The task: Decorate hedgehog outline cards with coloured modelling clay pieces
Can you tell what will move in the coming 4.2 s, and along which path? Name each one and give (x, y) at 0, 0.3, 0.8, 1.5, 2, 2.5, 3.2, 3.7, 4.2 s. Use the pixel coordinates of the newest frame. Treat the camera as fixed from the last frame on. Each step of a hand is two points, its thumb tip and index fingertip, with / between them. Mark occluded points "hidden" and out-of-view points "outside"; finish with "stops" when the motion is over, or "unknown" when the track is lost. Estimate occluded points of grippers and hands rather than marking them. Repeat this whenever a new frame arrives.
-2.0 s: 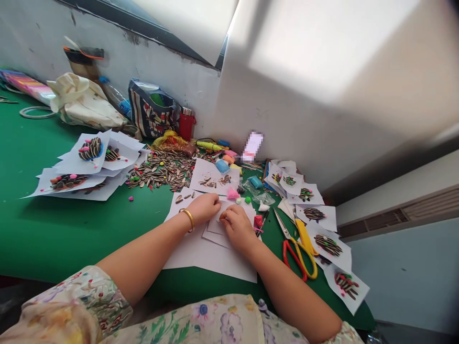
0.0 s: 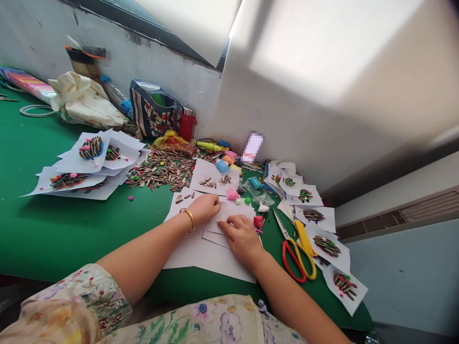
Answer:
white card with hedgehog outline: (228, 213) (228, 213) (228, 213) (228, 213) (228, 213) (228, 213) (234, 213) (235, 219) (239, 221)
right hand: (228, 230)/(218, 223) (227, 231)/(220, 223) (224, 233)/(218, 225) (228, 229)/(222, 221) (225, 231)/(218, 224) (224, 233)/(216, 227) (228, 232)/(219, 228) (260, 195)/(254, 191) (261, 199)/(254, 197)

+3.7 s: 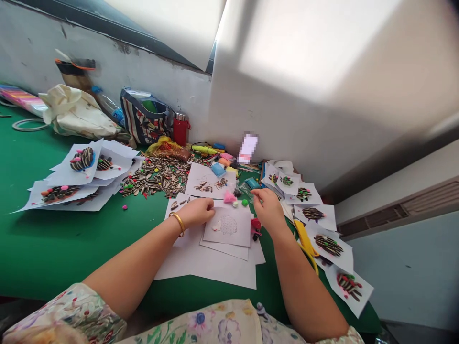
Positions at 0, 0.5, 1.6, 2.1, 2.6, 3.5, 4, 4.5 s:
small bag of red clay: (256, 225) (256, 225) (256, 225) (251, 211) (255, 212) (254, 201) stops
small bag of black clay: (256, 236) (256, 236) (256, 236) (254, 219) (260, 220) (261, 221) (251, 212) hidden
right hand: (256, 197)/(250, 193) (258, 201)/(252, 199) (256, 207)/(256, 214) (257, 210)/(256, 215) (262, 214)/(262, 220) (271, 222)/(267, 221) (259, 205)/(257, 209) (238, 207)/(237, 211)

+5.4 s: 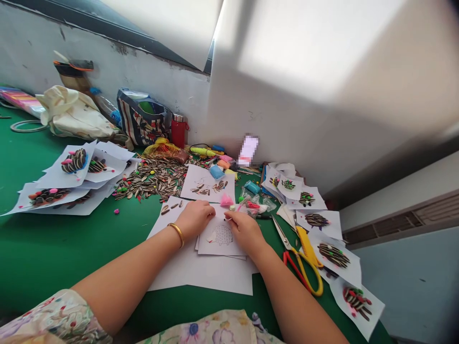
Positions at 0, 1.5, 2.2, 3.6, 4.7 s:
right hand: (232, 220)/(224, 214) (233, 230)/(222, 224) (233, 231)/(224, 226) (234, 229)/(225, 225) (233, 229)/(222, 221)

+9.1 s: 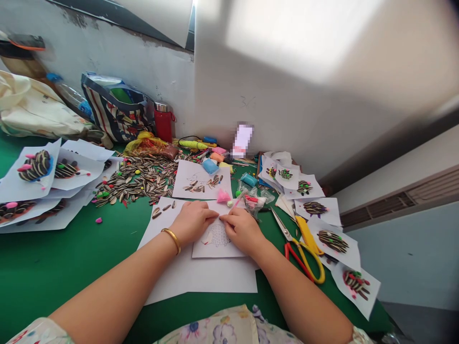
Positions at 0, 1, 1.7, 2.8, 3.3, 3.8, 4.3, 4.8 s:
small bag of black clay: hidden (253, 215) (253, 215) (253, 215) (252, 211) (228, 218) (226, 212) (231, 215)
left hand: (215, 217)/(218, 219) (213, 218)/(218, 219) (214, 218)/(218, 219) (214, 218)/(218, 218) (214, 216)/(219, 215) (218, 211)/(223, 206) (215, 207)/(213, 207) (210, 212)/(221, 215)
right hand: (226, 222)/(219, 219) (214, 233)/(210, 236) (216, 233)/(212, 235) (217, 236)/(211, 234) (252, 214)/(259, 219) (230, 220)/(227, 221) (230, 213)/(224, 210) (233, 219)/(226, 213)

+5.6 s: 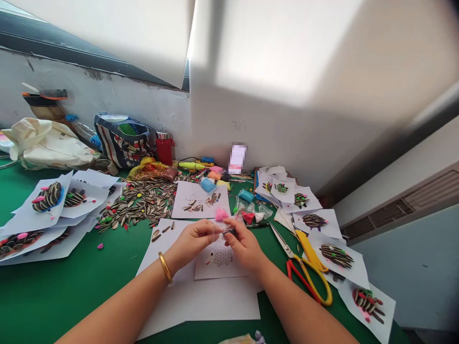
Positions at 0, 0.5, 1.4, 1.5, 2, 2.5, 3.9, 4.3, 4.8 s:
left hand: (219, 235)/(223, 234) (213, 237)/(225, 237) (218, 236)/(224, 235) (220, 236)/(221, 242) (222, 239)/(219, 245) (223, 241)/(225, 242) (219, 236)/(221, 236) (220, 237)/(224, 233) (222, 239)/(227, 240)
right hand: (227, 236)/(223, 222) (227, 237)/(223, 227) (222, 241)/(222, 224) (221, 241)/(221, 228) (225, 243)/(224, 233) (226, 244)/(224, 239) (225, 242)/(224, 237) (230, 237)/(228, 225) (231, 235)/(232, 228)

